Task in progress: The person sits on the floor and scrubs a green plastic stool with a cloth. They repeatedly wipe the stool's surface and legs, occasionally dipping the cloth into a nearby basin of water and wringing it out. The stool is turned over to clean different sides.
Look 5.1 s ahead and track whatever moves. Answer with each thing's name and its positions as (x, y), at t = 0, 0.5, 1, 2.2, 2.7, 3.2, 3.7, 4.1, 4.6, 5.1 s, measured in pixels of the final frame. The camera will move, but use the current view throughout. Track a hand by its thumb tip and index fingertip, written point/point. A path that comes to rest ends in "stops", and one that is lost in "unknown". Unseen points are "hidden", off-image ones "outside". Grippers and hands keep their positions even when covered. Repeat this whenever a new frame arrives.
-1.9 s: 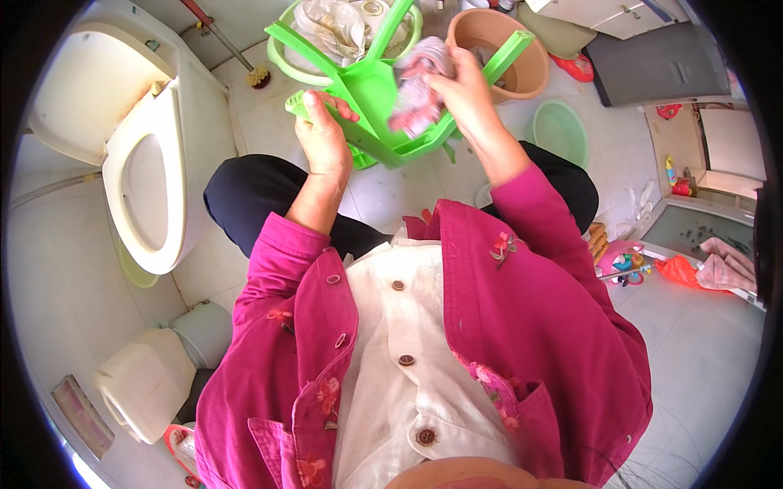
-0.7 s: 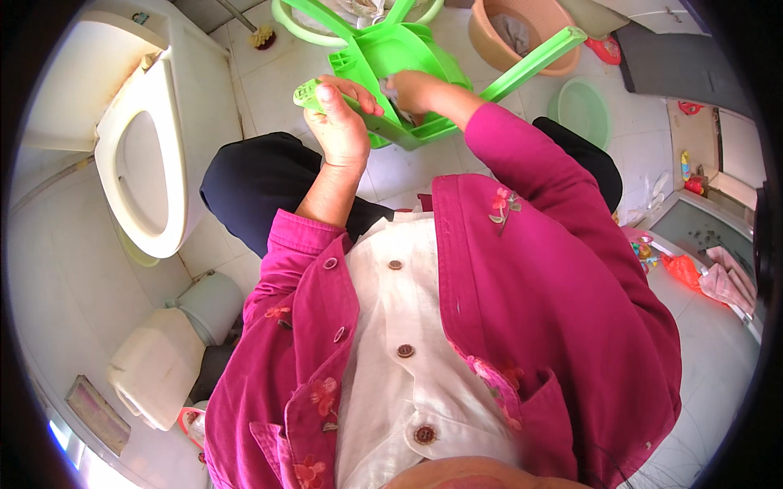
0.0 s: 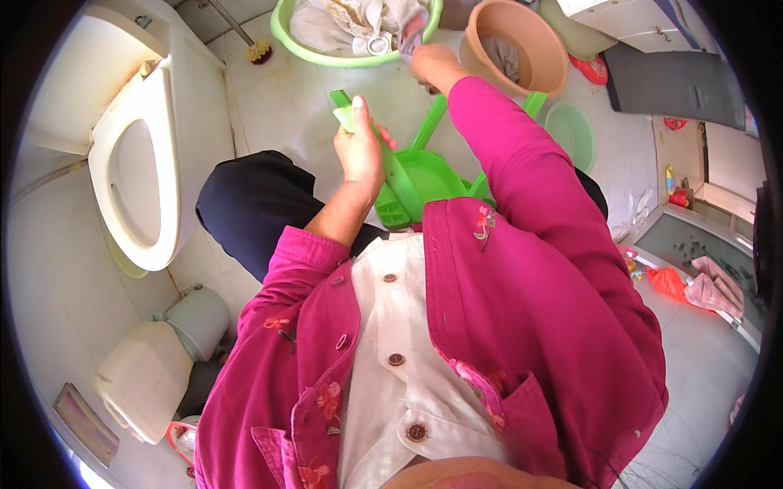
small green plastic chair: (425, 181) (423, 158) (429, 146) (414, 153) (419, 153) (421, 148) (427, 144) (432, 148) (422, 149) (423, 147)
pink-grey cleaning cloth: (414, 37) (420, 69) (513, 87) (433, 114) (417, 120) (350, 87) (363, 95) (396, 113) (402, 132) (380, 100)
left hand: (357, 95)/(369, 121) (360, 76)/(319, 76) (391, 174)/(412, 112) (385, 172)/(394, 96) (404, 148)/(359, 117) (413, 141)/(376, 129) (413, 134)/(379, 127) (411, 138)/(381, 129) (363, 97)/(380, 94) (411, 131)/(374, 114)
right hand: (423, 71)/(423, 73) (420, 53)/(416, 58) (529, 68)/(518, 60) (434, 137)/(436, 125) (416, 107)/(421, 92) (357, 99)/(355, 88) (372, 108)/(372, 99) (404, 119)/(408, 107) (402, 135)/(410, 119) (374, 98)/(380, 84)

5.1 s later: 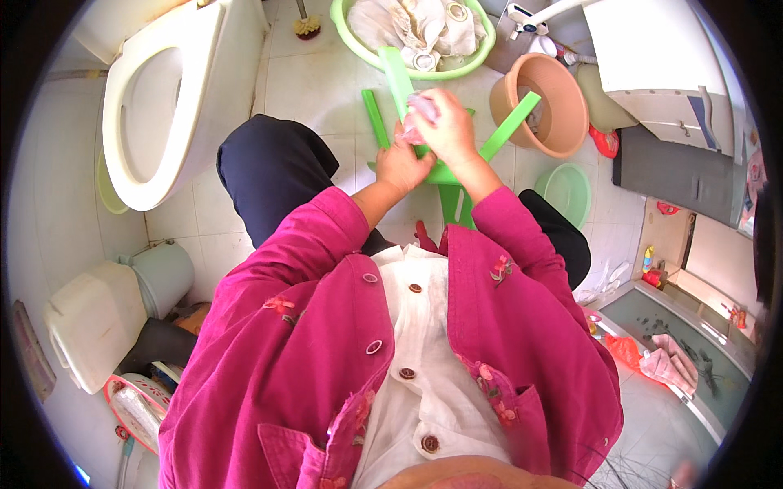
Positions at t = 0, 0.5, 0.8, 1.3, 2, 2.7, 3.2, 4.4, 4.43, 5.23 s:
small green plastic chair: (440, 171) (441, 171) (443, 171) (451, 171) (458, 170) (439, 143) (423, 150) (442, 119) stops
pink-grey cleaning cloth: (420, 115) (389, 78) (388, 83) (502, 67) (585, 147) (624, 178) (625, 192) (514, 130) (512, 130) (435, 124)
left hand: (434, 153)/(405, 125) (441, 159)/(406, 143) (439, 158)/(404, 140) (435, 150)/(402, 137) (480, 168)/(470, 138) (450, 97)/(428, 84) (401, 75)/(388, 77) (358, 77)/(345, 81) (360, 84)/(346, 89) (374, 117)/(360, 116)
right hand: (415, 111)/(424, 101) (387, 92)/(393, 76) (387, 99)/(393, 83) (525, 56)/(522, 52) (625, 145)/(618, 138) (663, 192)/(660, 184) (656, 198)/(653, 188) (532, 118)/(524, 113) (529, 116)/(521, 112) (434, 154)/(429, 136)

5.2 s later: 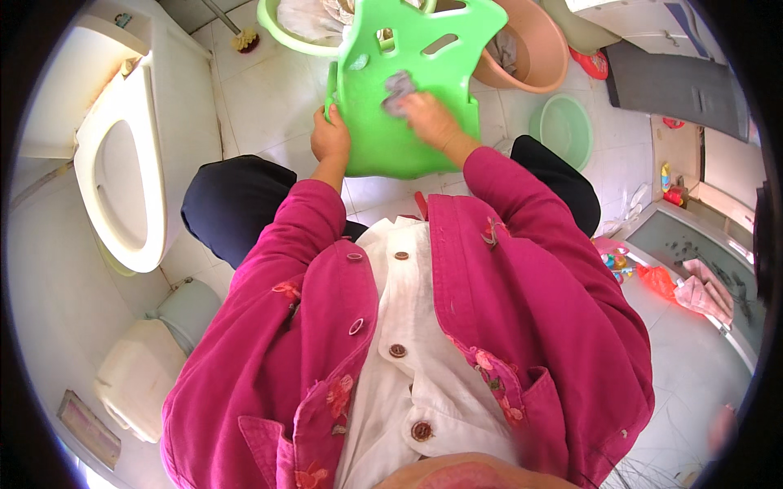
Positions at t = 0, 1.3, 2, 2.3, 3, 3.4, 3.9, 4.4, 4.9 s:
pink-grey cleaning cloth: (399, 94) (370, 128) (397, 100) (360, 125) (441, 106) (434, 121) (423, 108) (441, 71) (435, 73)
left hand: (334, 107)/(322, 109) (325, 109)/(326, 107) (324, 109)/(327, 105) (322, 109)/(325, 106) (347, 105)/(326, 105) (353, 106)/(327, 102) stops
right hand: (408, 125)/(396, 108) (374, 149)/(367, 141) (408, 117)/(398, 111) (372, 149)/(368, 145) (445, 129)/(446, 121) (438, 139)/(440, 135) (430, 125)/(429, 118) (448, 74)/(448, 73) (444, 74)/(443, 73)

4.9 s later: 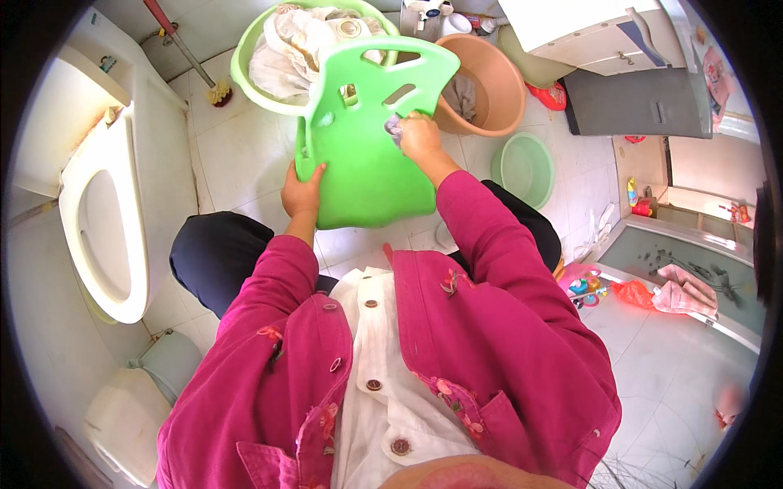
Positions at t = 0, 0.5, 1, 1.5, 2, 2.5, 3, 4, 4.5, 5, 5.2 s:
pink-grey cleaning cloth: (395, 127) (418, 55) (295, 147) (465, 131) (409, 177) (407, 173) (352, 167) (384, 134) (390, 135) (407, 145) (400, 154)
left hand: (324, 165)/(296, 158) (325, 165)/(300, 159) (320, 164)/(295, 155) (324, 163)/(297, 157) (324, 162)/(296, 158) (325, 160)/(296, 155) (332, 139)/(311, 137) (385, 158)/(393, 146) (378, 158)/(389, 147) (397, 166)/(412, 154) (392, 184)/(406, 171)
right hand: (403, 127)/(403, 126) (429, 42)/(429, 30) (302, 129)/(296, 125) (469, 116)/(472, 111) (394, 190)/(406, 180) (377, 193)/(389, 180) (360, 155)/(359, 148) (409, 169)/(440, 158) (409, 169)/(440, 158) (415, 167)/(439, 158) (418, 165)/(440, 157)

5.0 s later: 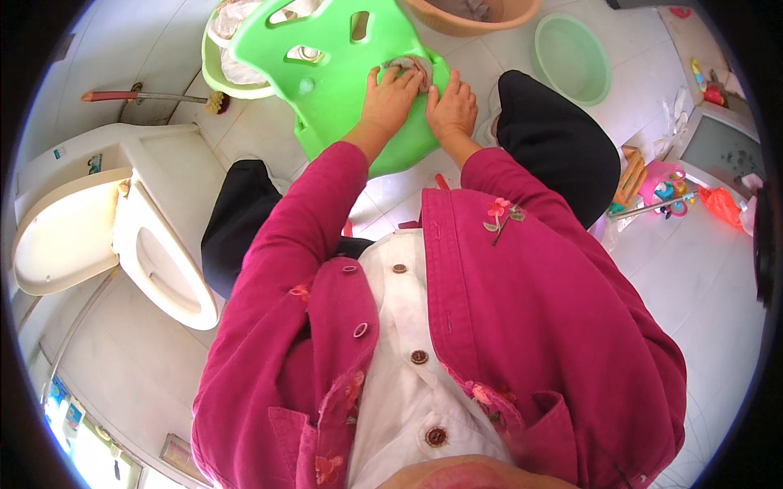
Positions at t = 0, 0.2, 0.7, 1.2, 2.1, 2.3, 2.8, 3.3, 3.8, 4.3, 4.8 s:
small green plastic chair: (351, 79) (354, 77) (353, 76) (352, 76) (353, 76) (353, 76) (352, 75) (352, 76) (355, 74) (354, 75) (366, 95)
pink-grey cleaning cloth: (410, 72) (407, 84) (412, 78) (414, 54) (417, 99) (415, 56) (414, 93) (354, 69) (391, 50) (399, 57) (401, 69)
left hand: (407, 98)/(419, 79) (411, 118)/(421, 100) (409, 116)/(418, 97) (413, 82)/(423, 59) (410, 132)/(425, 111) (413, 81)/(420, 60) (406, 124)/(418, 98) (355, 98)/(352, 83) (365, 28)/(363, 32) (376, 32)/(372, 31) (406, 56)/(404, 58)

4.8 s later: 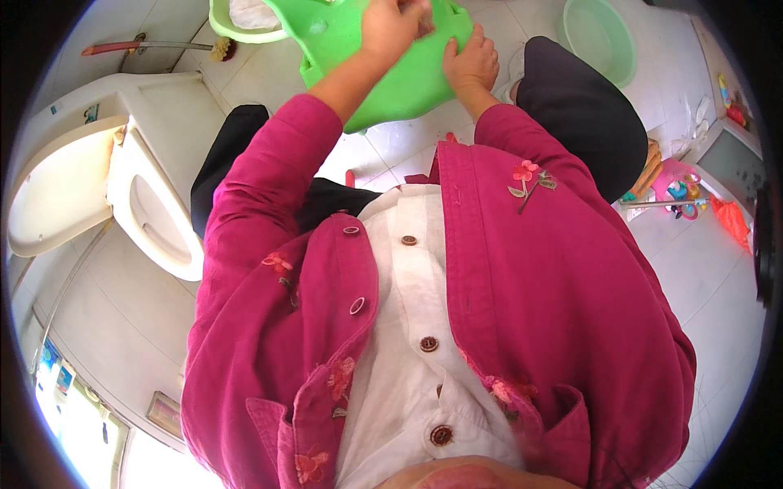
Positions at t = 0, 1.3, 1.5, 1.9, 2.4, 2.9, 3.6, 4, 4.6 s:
small green plastic chair: (379, 43) (375, 26) (372, 28) (375, 26) (375, 24) (336, 56) (407, 93) (417, 77) (402, 78)
pink-grey cleaning cloth: (420, 16) (384, 69) (362, 48) (371, 50) (293, 65) (329, 65) (378, 88) (308, 80) (349, 62)
left hand: (425, 4)/(424, 6) (362, 95)/(365, 89) (344, 69)/(345, 61) (357, 76)/(356, 69) (264, 74)/(272, 65) (323, 55)/(331, 60) (343, 68)/(355, 69) (280, 73)/(291, 77) (374, 53)/(363, 51)
right hand: (453, 42)/(479, 28) (458, 36)/(479, 25) (455, 36)/(475, 24) (457, 37)/(479, 25) (459, 34)/(480, 23) outside outside outside outside

